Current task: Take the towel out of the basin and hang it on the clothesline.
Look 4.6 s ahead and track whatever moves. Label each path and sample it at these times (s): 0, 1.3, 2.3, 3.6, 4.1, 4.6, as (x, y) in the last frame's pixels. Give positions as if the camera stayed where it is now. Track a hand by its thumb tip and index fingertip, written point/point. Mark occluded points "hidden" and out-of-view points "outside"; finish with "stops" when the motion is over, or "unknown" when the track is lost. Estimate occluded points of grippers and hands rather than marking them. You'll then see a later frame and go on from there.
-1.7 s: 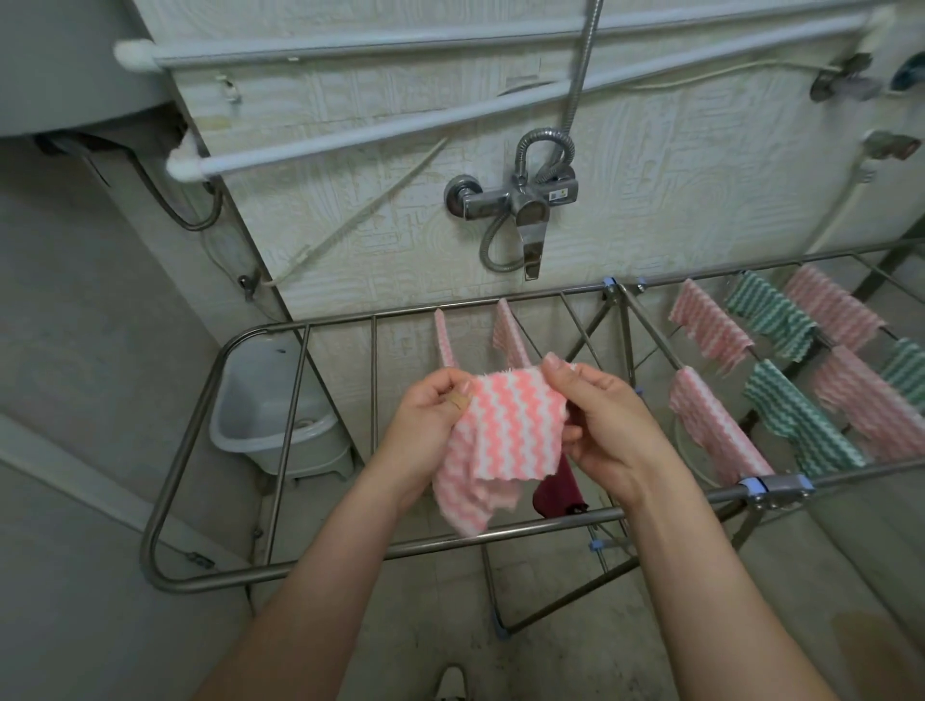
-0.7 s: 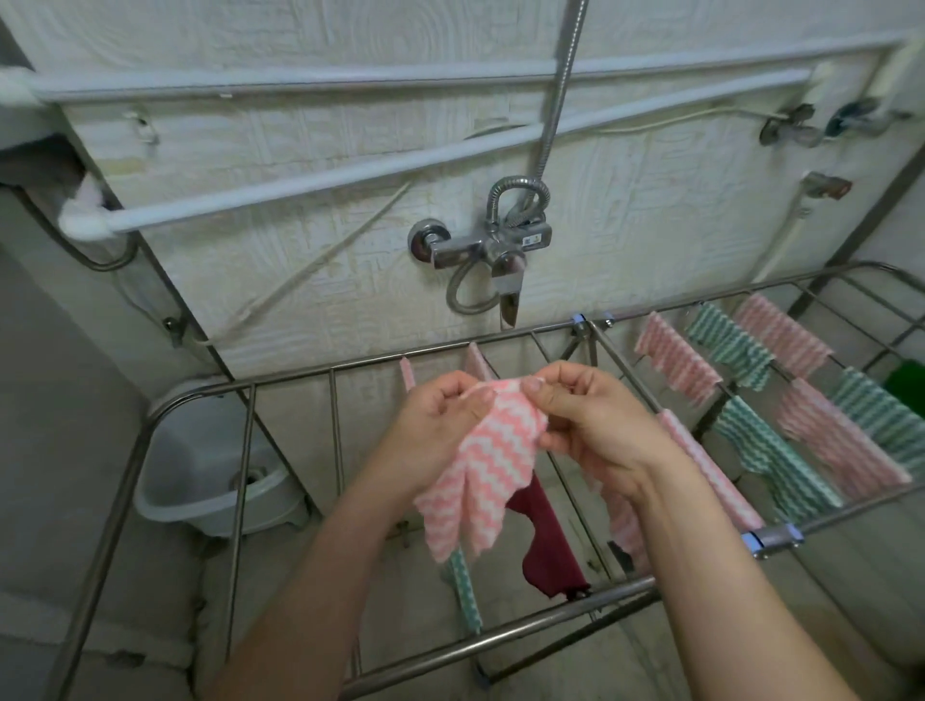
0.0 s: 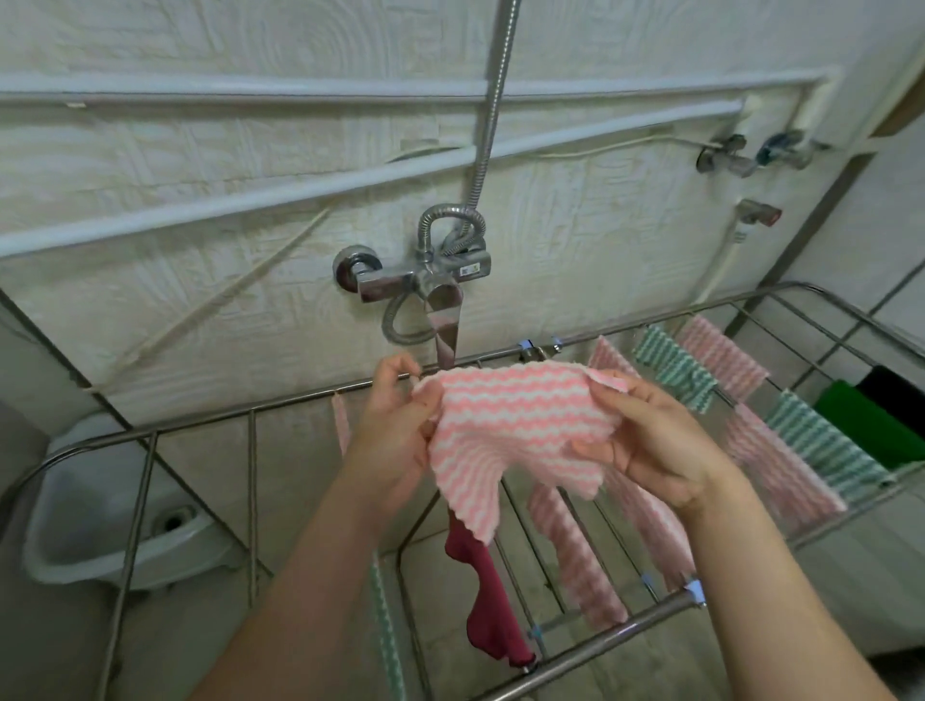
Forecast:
pink-and-white striped towel: (506, 426) (506, 406) (510, 415) (495, 402) (495, 402) hidden
left hand: (440, 388)/(430, 381) (510, 413)/(495, 384) (502, 394)/(488, 361) (612, 443)/(622, 437) outside outside
right hand: (589, 390)/(557, 380) (513, 395)/(511, 394) (518, 427)/(518, 432) (644, 463)/(636, 446) outside outside

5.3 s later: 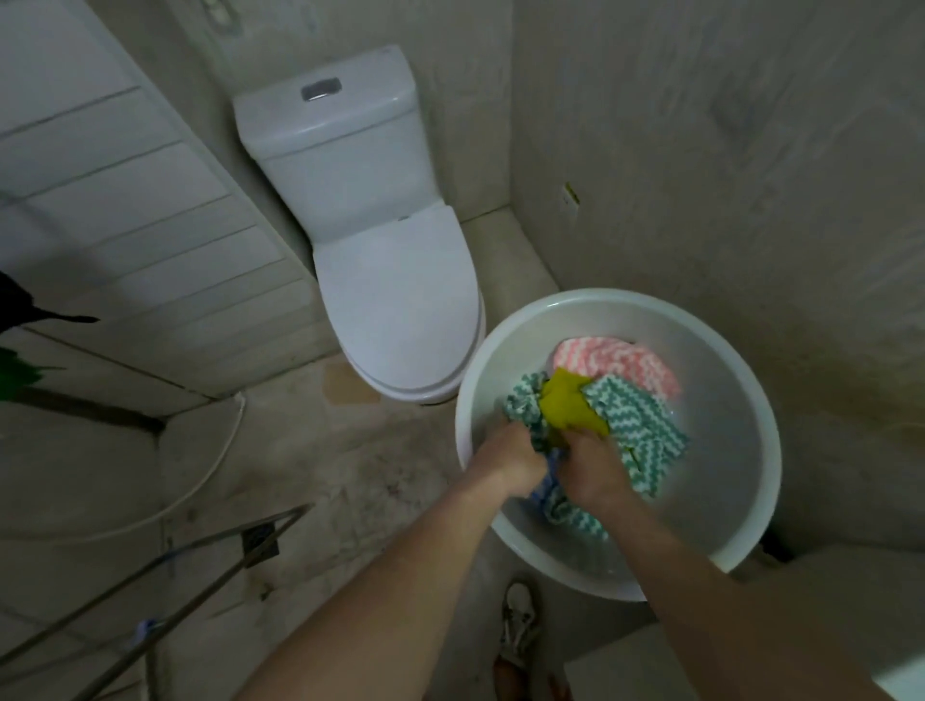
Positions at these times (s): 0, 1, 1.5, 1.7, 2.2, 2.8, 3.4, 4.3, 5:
green-and-white striped towel: (525, 405) (327, 378) outside outside outside outside outside outside outside
yellow towel with dark backing: (569, 405) (480, 367) (66, 399) outside outside outside outside outside outside
left hand: (553, 454)/(542, 453) (345, 301)/(350, 281) outside outside outside outside outside outside outside
right hand: (560, 447)/(556, 441) (426, 269)/(395, 278) outside outside outside outside outside outside outside

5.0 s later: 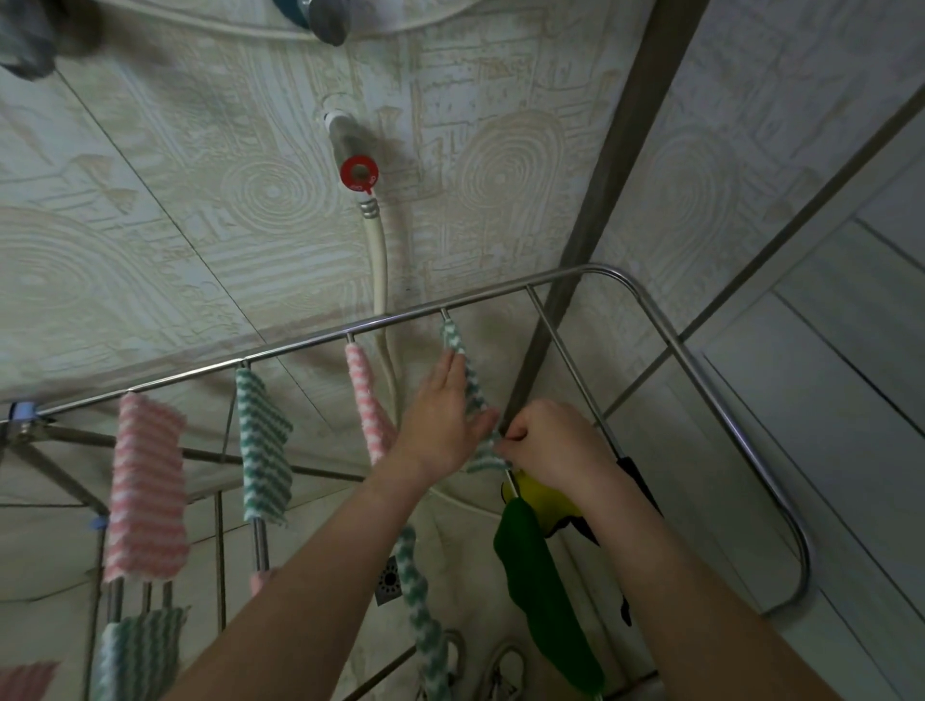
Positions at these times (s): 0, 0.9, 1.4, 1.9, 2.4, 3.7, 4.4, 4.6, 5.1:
green-and-white striped towel: (471, 397) (458, 369) stops
yellow towel with dark backing: (541, 502) (631, 444) (647, 434) (634, 398) (657, 354) (574, 397) (578, 395) (579, 380) (578, 383)
left hand: (497, 405)/(462, 346) (634, 495)/(618, 447) (706, 330)/(675, 370) (778, 306)/(757, 319) (626, 265)/(632, 260) (552, 323)/(533, 305) (571, 330)/(555, 306) (609, 405)/(566, 340) (578, 423)/(550, 356)
right hand: (492, 440)/(514, 465) (660, 398)/(628, 390) (615, 438)/(627, 362) (658, 353)/(667, 288) (837, 279)/(778, 266) (600, 434)/(606, 427) (616, 422)/(610, 429) (609, 422)/(607, 434) (609, 430)/(613, 442)

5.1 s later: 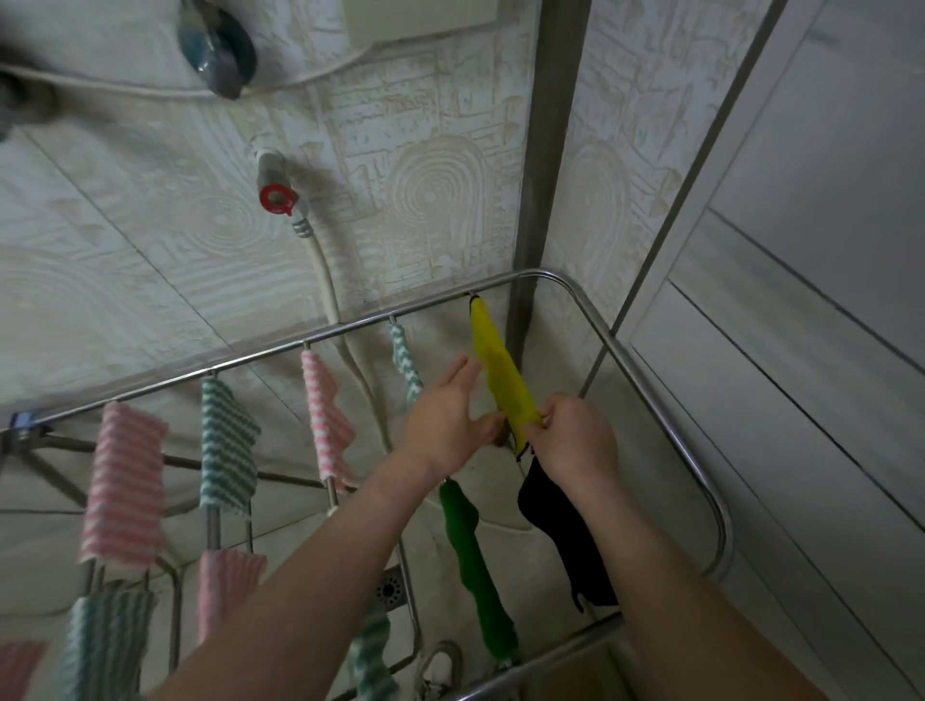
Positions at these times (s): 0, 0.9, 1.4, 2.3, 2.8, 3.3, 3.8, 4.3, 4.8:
left hand: (500, 412)/(477, 352) (391, 662)/(392, 645) outside unknown
right hand: (533, 418)/(537, 429) (484, 613)/(491, 599) outside unknown

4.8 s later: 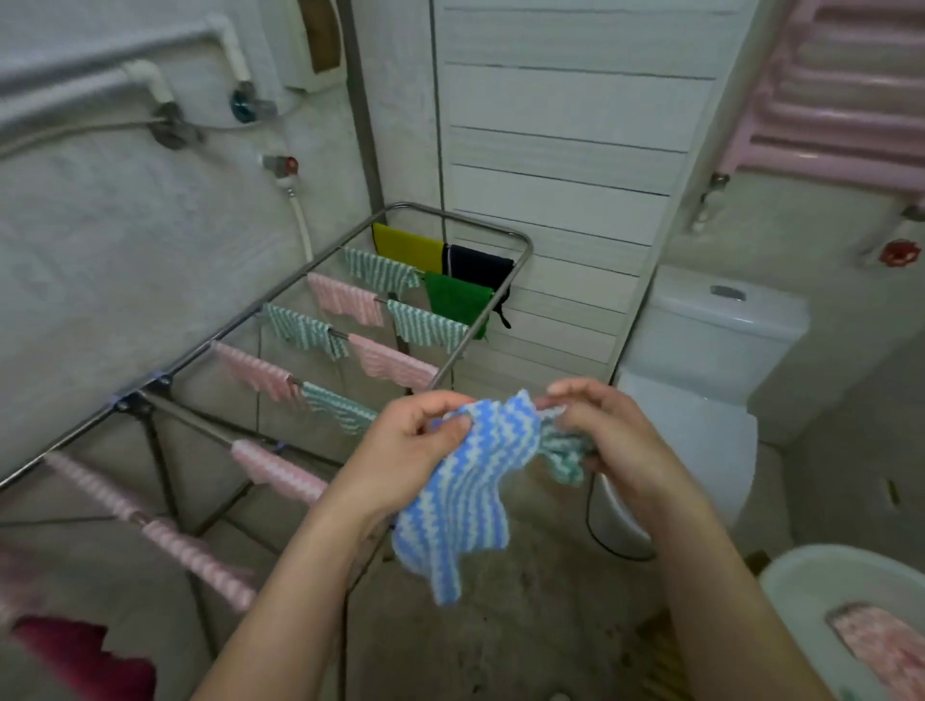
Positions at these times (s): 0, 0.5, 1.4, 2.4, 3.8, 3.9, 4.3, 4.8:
blue-and-white striped towel: (462, 484) (329, 523) (200, 422) (170, 423) (182, 420) (180, 420) (180, 419) (177, 429)
green-and-white striped towel: (565, 449) (391, 507) (290, 387) (198, 384) (231, 416) (228, 417) (200, 386) (167, 413)
left hand: (471, 418)/(490, 416) (342, 449)/(358, 440) (87, 437)/(98, 424) (92, 425)/(100, 414) (199, 405)/(150, 386) (206, 412)/(154, 395) (183, 398)/(169, 395) (163, 422)/(164, 399)
right hand: (552, 420)/(544, 397) (348, 496)/(338, 476) (280, 336)/(287, 348) (200, 351)/(205, 362) (198, 436)/(219, 423) (199, 434)/(216, 428) (220, 383)/(211, 379) (223, 401)/(226, 393)

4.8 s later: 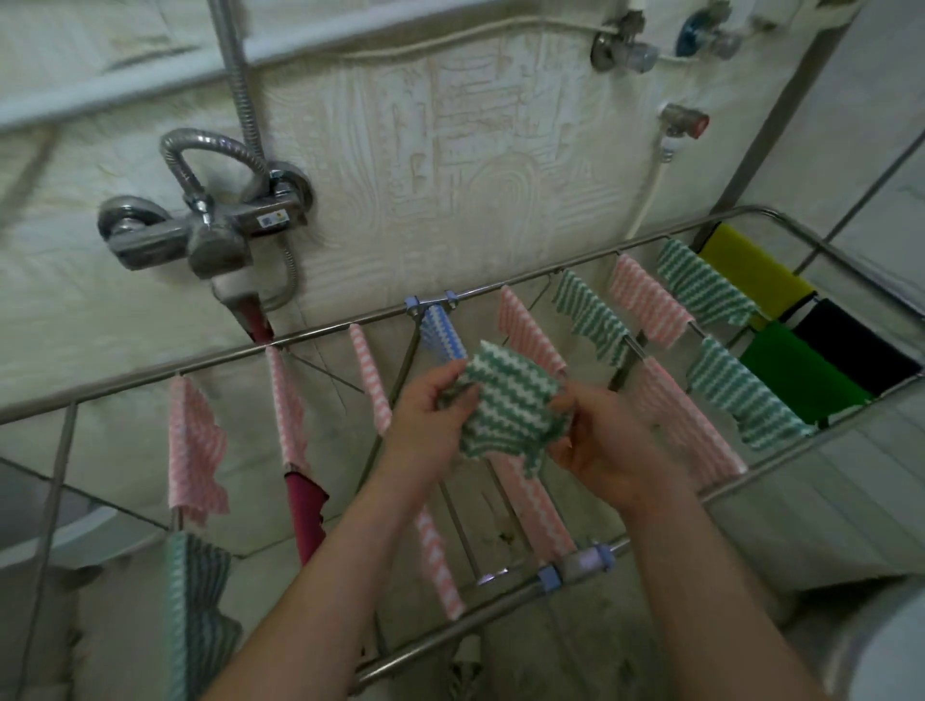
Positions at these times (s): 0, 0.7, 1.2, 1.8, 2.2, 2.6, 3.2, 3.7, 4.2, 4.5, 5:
green-and-white striped towel: (509, 408) (284, 590) (55, 492) (102, 521) (121, 480) (99, 473) (101, 456) (72, 461) (72, 461) hidden hidden
left hand: (478, 388)/(491, 366) (241, 538)/(240, 524) outside outside (10, 486)/(11, 430) (42, 480)/(38, 435) (51, 489)/(49, 445) (66, 474)/(83, 471) (399, 636)/(424, 656) outside outside
right hand: (543, 404)/(555, 402) (259, 602)/(235, 539) (78, 471)/(61, 468) (110, 468)/(91, 467) (113, 421)/(153, 398) (152, 427)/(164, 395) (160, 448)/(190, 450) (184, 472)/(166, 481) (502, 672)/outside outside outside

